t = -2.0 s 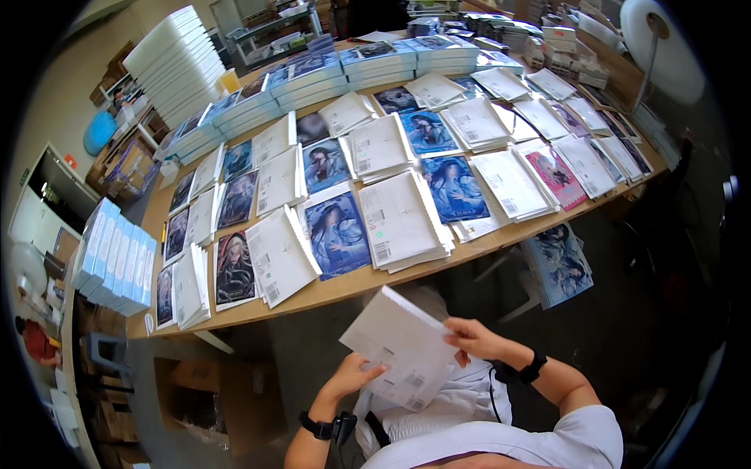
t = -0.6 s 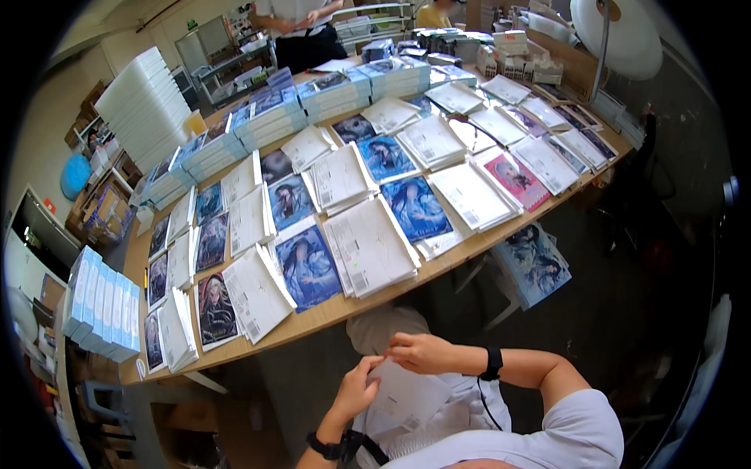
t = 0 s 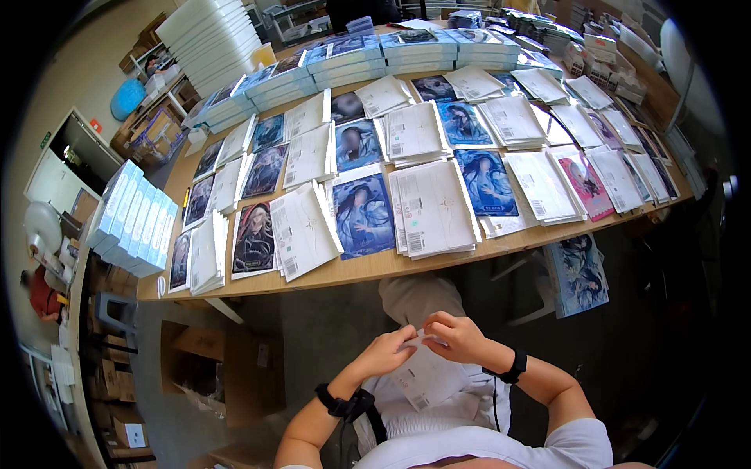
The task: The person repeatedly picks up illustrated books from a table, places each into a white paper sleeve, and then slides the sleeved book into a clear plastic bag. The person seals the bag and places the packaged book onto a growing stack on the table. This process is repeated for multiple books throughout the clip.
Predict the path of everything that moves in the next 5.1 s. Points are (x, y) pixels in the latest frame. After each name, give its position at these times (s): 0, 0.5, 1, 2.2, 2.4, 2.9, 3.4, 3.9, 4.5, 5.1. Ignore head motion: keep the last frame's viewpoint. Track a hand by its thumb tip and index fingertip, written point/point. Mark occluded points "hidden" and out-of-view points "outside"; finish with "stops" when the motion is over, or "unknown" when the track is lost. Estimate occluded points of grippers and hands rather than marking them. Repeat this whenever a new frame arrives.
white paper sleeve: (432, 373) (447, 368) (445, 364) (465, 349) (488, 319) (425, 332) (416, 331) (430, 337) (423, 334) (425, 340)
left hand: (414, 350)/(415, 336) (412, 341)/(414, 329) (414, 342)/(415, 330) (382, 341)/(383, 311) (398, 340)/(406, 327) (428, 348)/(411, 330) (419, 347)/(406, 334) (419, 344)/(410, 336) (422, 341)/(416, 331) (412, 343)/(405, 338)
right hand: (427, 342)/(429, 335) (450, 338)/(459, 328) (465, 335)/(474, 329) (495, 361)/(481, 340) (506, 350)/(495, 321) (440, 358)/(426, 327) (424, 357)/(413, 322) (458, 335)/(444, 306) (443, 347)/(428, 310) (444, 338)/(434, 308)

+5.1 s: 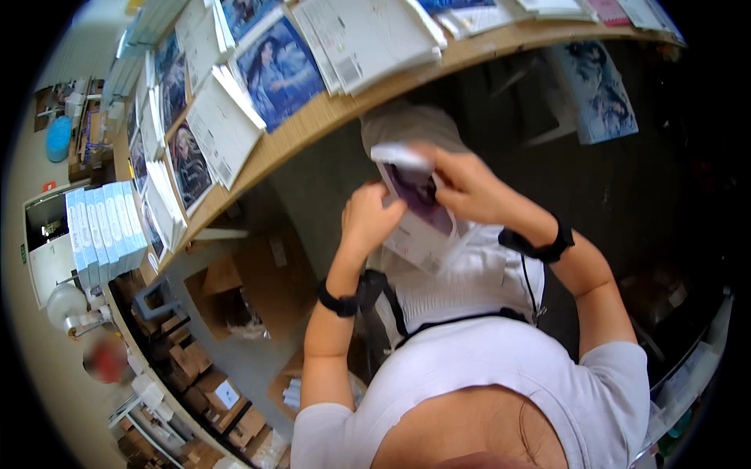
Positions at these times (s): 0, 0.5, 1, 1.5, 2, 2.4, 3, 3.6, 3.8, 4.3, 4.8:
white paper sleeve: (417, 193) (429, 207) (422, 205) (456, 181) hidden hidden hidden hidden hidden hidden hidden
white paper sleeve: (422, 243) (422, 243) (453, 221) (480, 202) (504, 184) (480, 164) (484, 164) (493, 175) (460, 201) (444, 192) (434, 179)
left hand: (401, 202)/(394, 195) (385, 217)/(385, 198) (382, 200)/(385, 192) (418, 182)/(418, 181) (459, 165)/(484, 157) (444, 147)/(446, 124) (446, 154)/(453, 127) (436, 150)/(451, 119) (411, 170)/(421, 140) (406, 171)/(419, 134) (401, 165)/(414, 133)
right hand: (437, 190)/(412, 152) (487, 207)/(441, 167) (482, 213)/(472, 217) (526, 184)/(527, 181) unknown

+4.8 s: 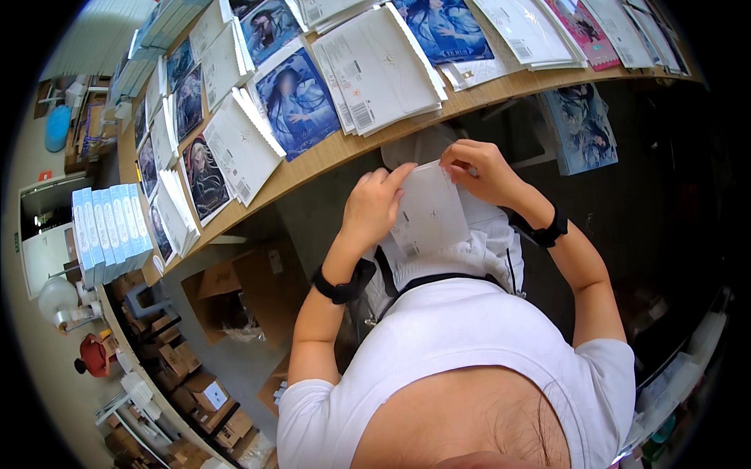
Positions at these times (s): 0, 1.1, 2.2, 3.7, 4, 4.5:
white paper sleeve: (427, 211) (424, 207) (409, 213) (343, 268) (319, 321) (325, 304)
left hand: (400, 194)/(412, 168) (426, 213)/(391, 151) (373, 210)/(401, 160) (350, 240)/(347, 220) (329, 263)/(320, 243) (335, 255)/(317, 234)
right hand: (451, 171)/(448, 166) (451, 220)/(416, 184) (440, 212)/(414, 182) (399, 241)/(362, 229) (386, 265)/(330, 266) (374, 266)/(326, 253)

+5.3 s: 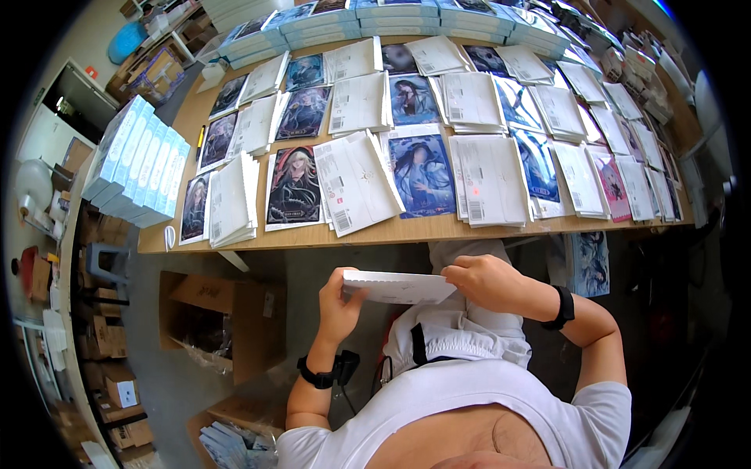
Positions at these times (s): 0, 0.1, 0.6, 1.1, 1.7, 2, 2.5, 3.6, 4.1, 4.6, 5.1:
white paper sleeve: (397, 287) (396, 280) (273, 73) (270, 77) stops
light blue shrink-wrapped box: (113, 147) (113, 147) (113, 147) (113, 147) (113, 147) (113, 147) (113, 147) (109, 154) (117, 148) (90, 240) (479, 253)
left hand: (366, 286)/(357, 275) (348, 286)/(334, 270) (229, 249)/(239, 248) (239, 246)/(246, 247) (242, 246)/(245, 248) (242, 237)/(245, 242) (132, 230)/(122, 230) (105, 196)/(93, 182) (86, 214)/(71, 212) (78, 348)/(72, 322) (365, 338)/(370, 277)
right hand: (456, 289)/(449, 282) (454, 276)/(446, 269) (298, 89)/(289, 92) (277, 85)/(275, 86) (248, 93)/(244, 88) (247, 156)/(240, 151) (294, 252)/(289, 246) (274, 256)/(273, 256) (261, 253)/(259, 251) (292, 274)/(284, 267) (565, 290)/(559, 284)

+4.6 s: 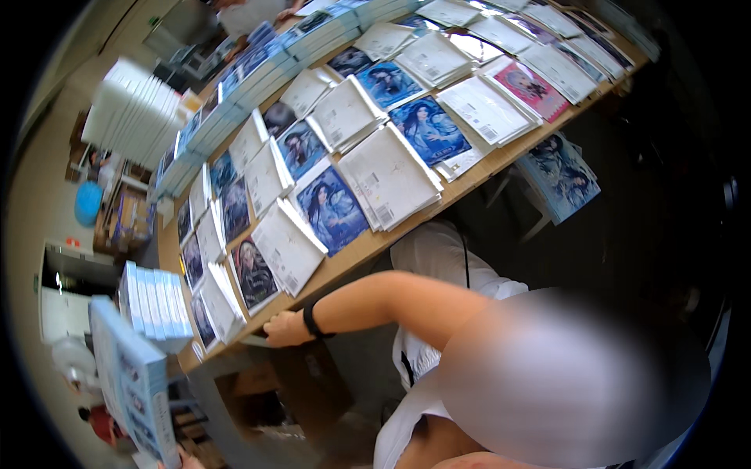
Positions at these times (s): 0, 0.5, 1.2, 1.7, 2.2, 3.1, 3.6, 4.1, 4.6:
light blue shrink-wrapped box: (131, 381) (381, 259) (465, 288) (450, 291) (435, 294) (454, 290) (451, 300) (437, 294) (442, 305)
left hand: (154, 454)/(145, 441) (300, 376)/(295, 328) (416, 326)/(420, 291) (413, 324)/(400, 316) (401, 314)/(384, 308) (405, 299)/(396, 290) (449, 286)/(442, 259) (451, 275)/(446, 246) (455, 287)/(453, 268)
right hand: (290, 340)/(282, 338) (524, 227)/(513, 226) (518, 278)/(499, 258) (497, 259)/(475, 223) (469, 268)/(459, 249) (441, 271)/(450, 256) (444, 276)/(450, 266) (447, 260)/(454, 252) (462, 276)/(465, 263)

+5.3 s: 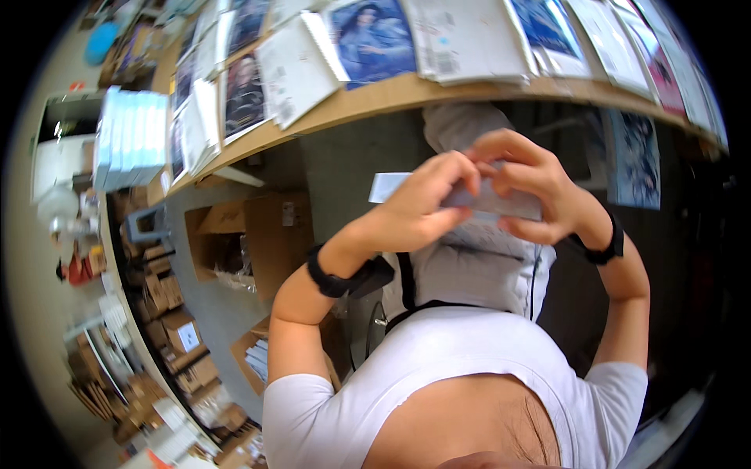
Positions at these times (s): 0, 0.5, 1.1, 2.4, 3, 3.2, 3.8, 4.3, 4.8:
light blue shrink-wrapped box: (458, 205) (474, 199) (453, 182) (419, 179) (432, 189) (449, 185) (520, 206) (479, 185) (448, 169)
white oval cutter: (165, 173) (165, 173) (172, 172) (172, 172) (164, 191) (272, 155) (596, 149) (581, 181) (534, 168)
left hand: (466, 209)/(475, 188) (277, 154)/(276, 147) (173, 173)/(168, 169) (180, 174)/(176, 182) (182, 188)/(179, 185) (301, 170)/(296, 147) (503, 182)/(513, 150) (420, 183)/(433, 136) (381, 202)/(379, 147)
right hand: (512, 217)/(516, 193) (536, 219)/(542, 193) (507, 196)/(512, 164) (470, 195)/(473, 163) (484, 195)/(482, 167) (494, 176)/(485, 150) (578, 144)/(569, 152) (571, 176)/(569, 183) (529, 178)/(531, 171)

